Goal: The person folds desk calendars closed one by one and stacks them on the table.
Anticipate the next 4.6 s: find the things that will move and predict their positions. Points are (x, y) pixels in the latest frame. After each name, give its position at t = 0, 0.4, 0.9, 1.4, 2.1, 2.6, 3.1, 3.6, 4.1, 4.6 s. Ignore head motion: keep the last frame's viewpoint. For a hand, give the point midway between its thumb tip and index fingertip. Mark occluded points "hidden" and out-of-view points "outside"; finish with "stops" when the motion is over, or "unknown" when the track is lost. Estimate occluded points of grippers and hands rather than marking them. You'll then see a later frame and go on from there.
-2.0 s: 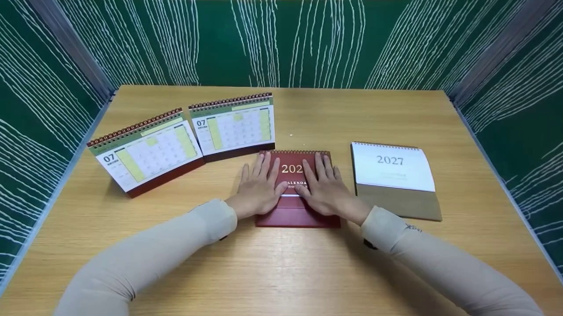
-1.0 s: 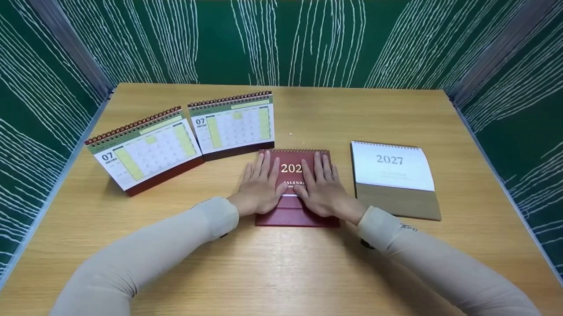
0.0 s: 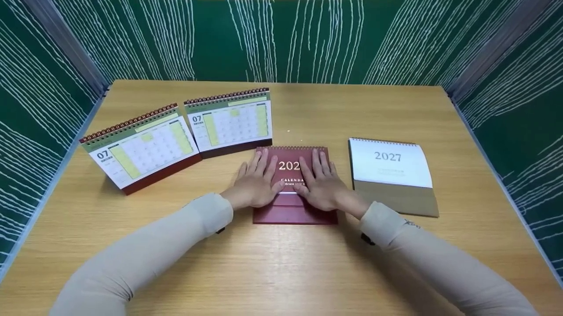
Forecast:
left hand: (291, 166) (291, 167) (286, 166) (279, 161) (270, 159) (267, 166) stops
right hand: (309, 168) (311, 169) (319, 171) (338, 157) (346, 160) (343, 164) stops

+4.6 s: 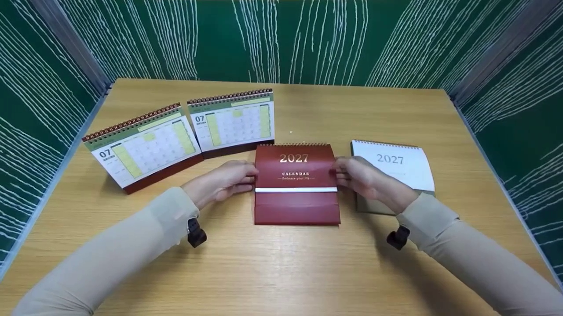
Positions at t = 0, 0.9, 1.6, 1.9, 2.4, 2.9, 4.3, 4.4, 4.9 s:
red 2027 desk calendar: (296, 183) (298, 178) (300, 177) (305, 177) (323, 173) (348, 169) (394, 172) (395, 173) (399, 175)
left hand: (271, 168) (273, 156) (274, 148) (279, 150) (295, 147) (321, 140) (366, 150) (367, 151) (371, 155)
right hand: (342, 166) (344, 154) (345, 150) (349, 150) (367, 145) (392, 143) (436, 150) (437, 151) (441, 154)

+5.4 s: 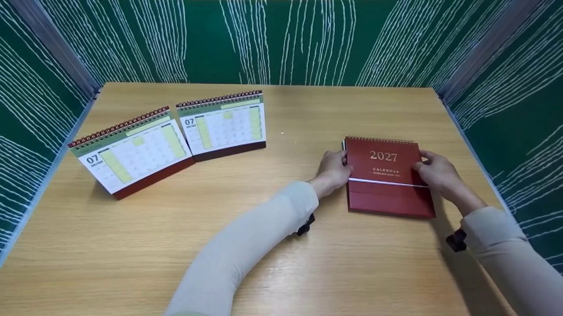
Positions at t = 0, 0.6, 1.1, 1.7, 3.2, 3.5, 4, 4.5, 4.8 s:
left hand: (360, 157) (360, 159) (363, 162) (317, 146) (211, 131) (206, 132) (202, 136) stops
right hand: (429, 154) (427, 157) (429, 157) (425, 140) (345, 113) (328, 108) (301, 101) (288, 94) (286, 94)

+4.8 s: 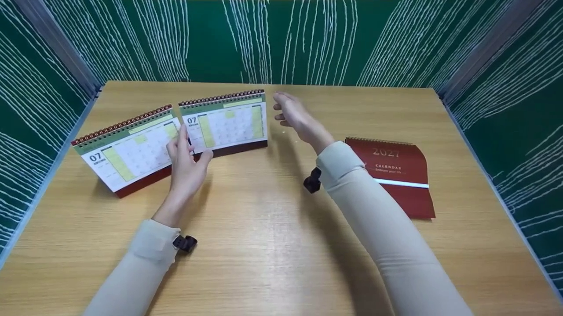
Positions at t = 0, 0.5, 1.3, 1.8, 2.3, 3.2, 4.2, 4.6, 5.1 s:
left hand: (207, 135) (208, 133) (208, 132) (211, 133) (210, 133) (210, 133) (201, 126) (198, 125) (196, 124)
right hand: (288, 93) (277, 95) (274, 97) (277, 96) (274, 92) (274, 81) (276, 75) stops

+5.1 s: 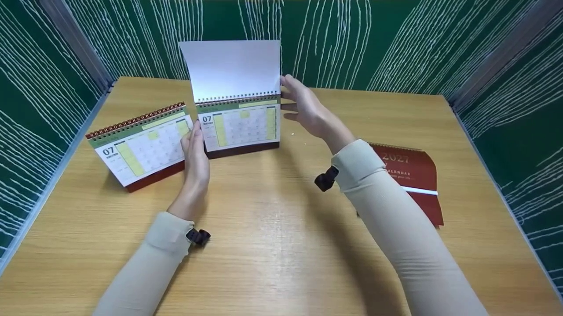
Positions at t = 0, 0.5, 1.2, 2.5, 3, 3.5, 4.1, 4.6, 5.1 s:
right hand: (293, 75) (297, 76) (298, 78) (296, 94) (294, 101) (292, 106) (291, 108) (292, 109) (290, 98)

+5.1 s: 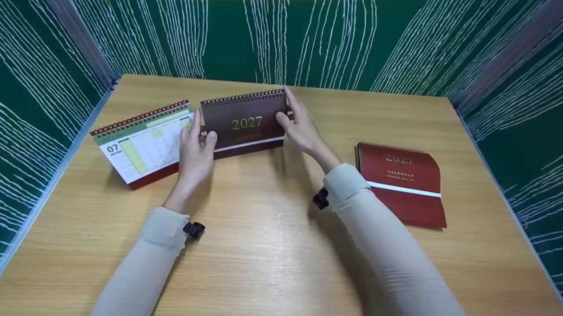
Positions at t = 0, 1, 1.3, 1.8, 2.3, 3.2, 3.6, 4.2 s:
dark brown 2027 desk calendar: (245, 124) (246, 127) (245, 126) (246, 128) (251, 131) (289, 136) (299, 138) (298, 140)
left hand: (216, 118) (216, 119) (217, 120) (216, 122) (221, 124) (258, 123) (268, 120) (269, 120)
right hand: (294, 97) (289, 102) (291, 103) (293, 105) (298, 109) (340, 119) (350, 119) (350, 120)

